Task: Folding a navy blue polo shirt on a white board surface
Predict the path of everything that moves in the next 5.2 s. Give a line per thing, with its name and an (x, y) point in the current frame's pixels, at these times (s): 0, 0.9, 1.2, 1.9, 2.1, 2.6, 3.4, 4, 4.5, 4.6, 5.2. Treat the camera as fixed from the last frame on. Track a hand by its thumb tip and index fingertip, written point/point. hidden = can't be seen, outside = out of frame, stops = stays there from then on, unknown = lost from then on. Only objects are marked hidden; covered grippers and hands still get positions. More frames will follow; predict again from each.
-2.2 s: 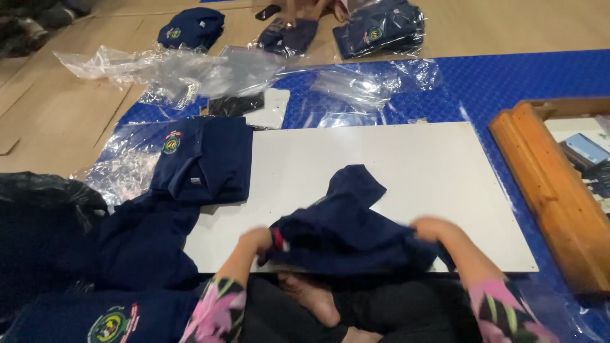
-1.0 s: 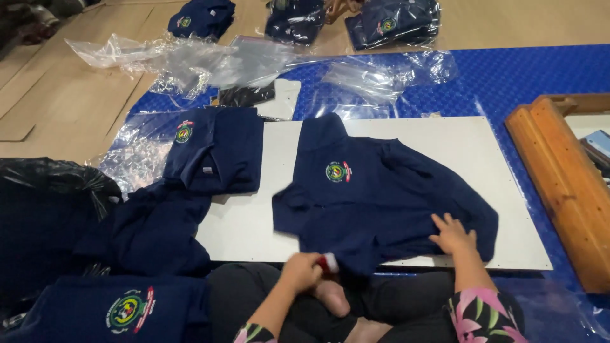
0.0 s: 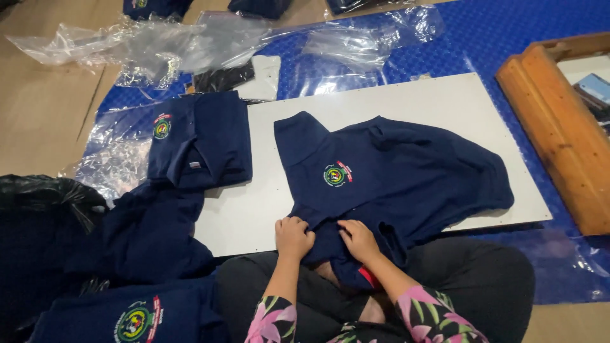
left hand: (308, 231)/(307, 227) (337, 210)/(335, 211) (338, 212)/(335, 213) (335, 216)/(336, 219) (339, 214)/(337, 217) (339, 216)/(337, 220) (341, 213)/(338, 218) (337, 214)/(336, 217) (338, 212)/(335, 216) (338, 218)/(335, 219) (328, 227)/(329, 220)
right hand: (341, 232)/(337, 224) (342, 221)/(343, 219) (341, 222)/(342, 220) (346, 222)/(344, 220) (347, 220)/(345, 218) (346, 220)/(345, 217) (341, 220)/(341, 213) (338, 221)/(338, 217) (337, 222)/(337, 216) (338, 222)/(337, 215) (341, 227)/(335, 219)

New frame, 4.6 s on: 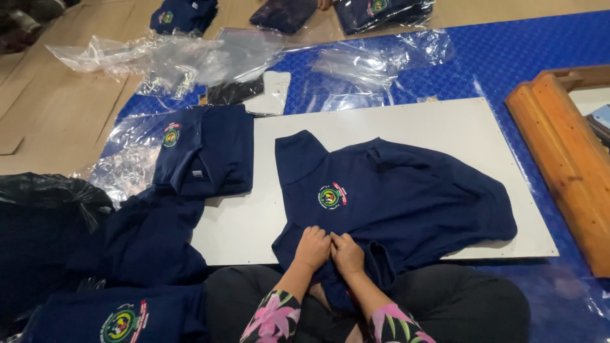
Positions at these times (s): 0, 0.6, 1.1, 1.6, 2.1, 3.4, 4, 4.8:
left hand: (330, 239)/(327, 239) (320, 247)/(322, 240) (272, 245)/(268, 230) (280, 225)/(284, 229) (279, 218)/(286, 219) (288, 224)/(282, 233) (317, 242)/(316, 224) (326, 249)/(323, 226)
right hand: (331, 242)/(330, 235) (333, 248)/(327, 240) (331, 239)/(329, 231) (312, 220)/(313, 218) (317, 205)/(317, 196) (367, 224)/(368, 237) (366, 229)/(370, 233) (361, 233)/(368, 236)

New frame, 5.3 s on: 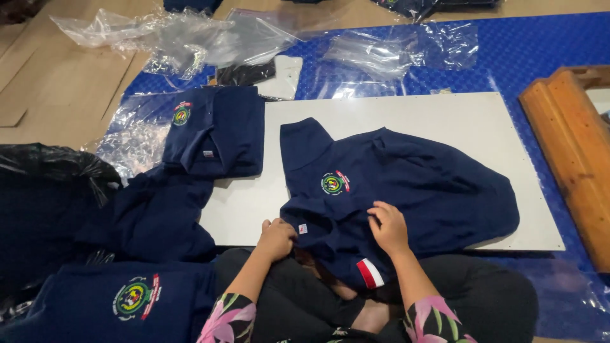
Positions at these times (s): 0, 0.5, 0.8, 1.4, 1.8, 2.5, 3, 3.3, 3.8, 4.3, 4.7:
navy blue polo shirt: (396, 192) (395, 186) (391, 187) (387, 190) (383, 191) (373, 192) (372, 192) (376, 193) (372, 189) (372, 185) (400, 63)
left hand: (291, 241)/(294, 240) (287, 200)/(283, 195) (312, 216)/(313, 218) (292, 218)/(292, 220) (306, 221)/(293, 219) (280, 210)/(269, 198) (310, 217)/(292, 192) (304, 185)/(297, 169) (266, 166)/(259, 168) (262, 162)/(261, 167) (253, 49)/(255, 54)
right hand: (370, 217)/(369, 212) (353, 210)/(363, 193) (325, 228)/(322, 216) (344, 204)/(343, 202) (368, 206)/(374, 192) (426, 186)/(430, 175) (439, 160)/(439, 154) (410, 153)/(419, 140) (467, 132)/(477, 135) (465, 120)/(475, 126) (546, 32)/(538, 33)

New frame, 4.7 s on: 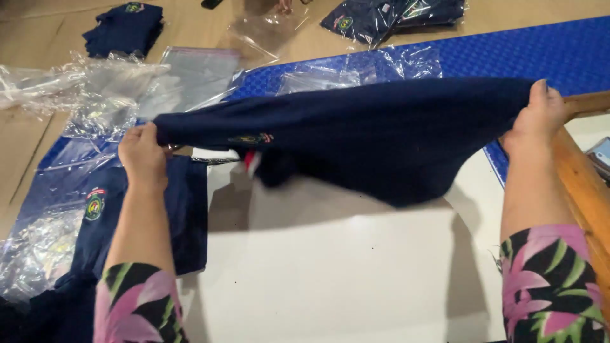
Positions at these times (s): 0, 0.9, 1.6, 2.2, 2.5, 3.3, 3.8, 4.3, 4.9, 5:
navy blue polo shirt: (353, 133) (338, 244) (343, 274) (331, 268) (331, 271) (338, 264) (333, 269) (338, 267) (344, 265) (346, 268)
left hand: (149, 127)/(156, 130) (217, 285)/(212, 277) (207, 308)/(197, 304) (293, 258)/(273, 235) (291, 258)/(271, 236) (221, 219)/(216, 229) (226, 236)/(229, 228) (303, 280)/(298, 246) (264, 234)/(255, 220) (244, 233)/(239, 220)
right hand: (540, 85)/(529, 83) (479, 267)/(482, 269) (511, 261)/(515, 271) (388, 243)/(387, 206) (411, 243)/(410, 234) (436, 233)/(453, 212) (439, 231)/(455, 211) (449, 212)/(460, 205) (387, 211)/(402, 190) (386, 213)/(401, 190)

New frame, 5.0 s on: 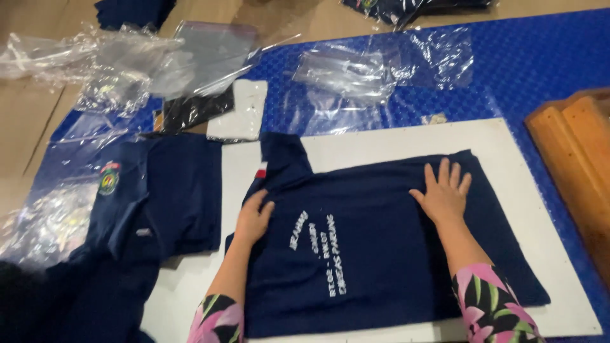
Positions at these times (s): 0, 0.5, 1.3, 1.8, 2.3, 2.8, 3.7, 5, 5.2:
navy blue polo shirt: (372, 243) (375, 237) (376, 233) (381, 235) (381, 237) (380, 243) (377, 242) (366, 243) (367, 257)
left hand: (271, 205)/(266, 193) (235, 296)/(235, 287) (264, 257)/(276, 247) (290, 281)/(287, 265) (299, 301)/(277, 268) (296, 209)/(299, 198) (261, 154)/(250, 163) (235, 177)/(239, 168) (232, 227)/(239, 223)
right hand: (413, 191)/(429, 168) (302, 248)/(303, 243) (300, 265)/(297, 248) (359, 271)/(359, 245) (469, 273)/(489, 251) (435, 190)/(441, 174) (451, 163)/(437, 151) (472, 176)/(469, 169) (492, 204)/(486, 195)

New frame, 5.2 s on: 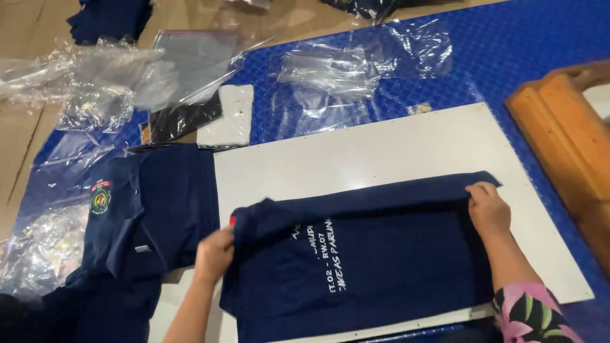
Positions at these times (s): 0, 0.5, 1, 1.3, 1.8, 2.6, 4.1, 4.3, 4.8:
navy blue polo shirt: (362, 259) (362, 261) (379, 263) (379, 266) (376, 263) (377, 260) (376, 258) (364, 257) (367, 260)
left hand: (228, 242)/(235, 237) (238, 272)/(246, 267) (252, 260)/(250, 257) (260, 267)/(256, 260) (250, 253)/(247, 251) (237, 221)/(247, 211) (248, 237)/(241, 238) (267, 255)/(262, 235) (264, 254)/(271, 234)
right hand: (475, 198)/(469, 189) (485, 221)/(474, 206) (282, 234)/(280, 224) (279, 259)/(264, 250) (285, 238)/(287, 230) (284, 227)/(287, 225) (295, 229)/(296, 216) (360, 221)/(352, 213) (469, 209)/(465, 199)

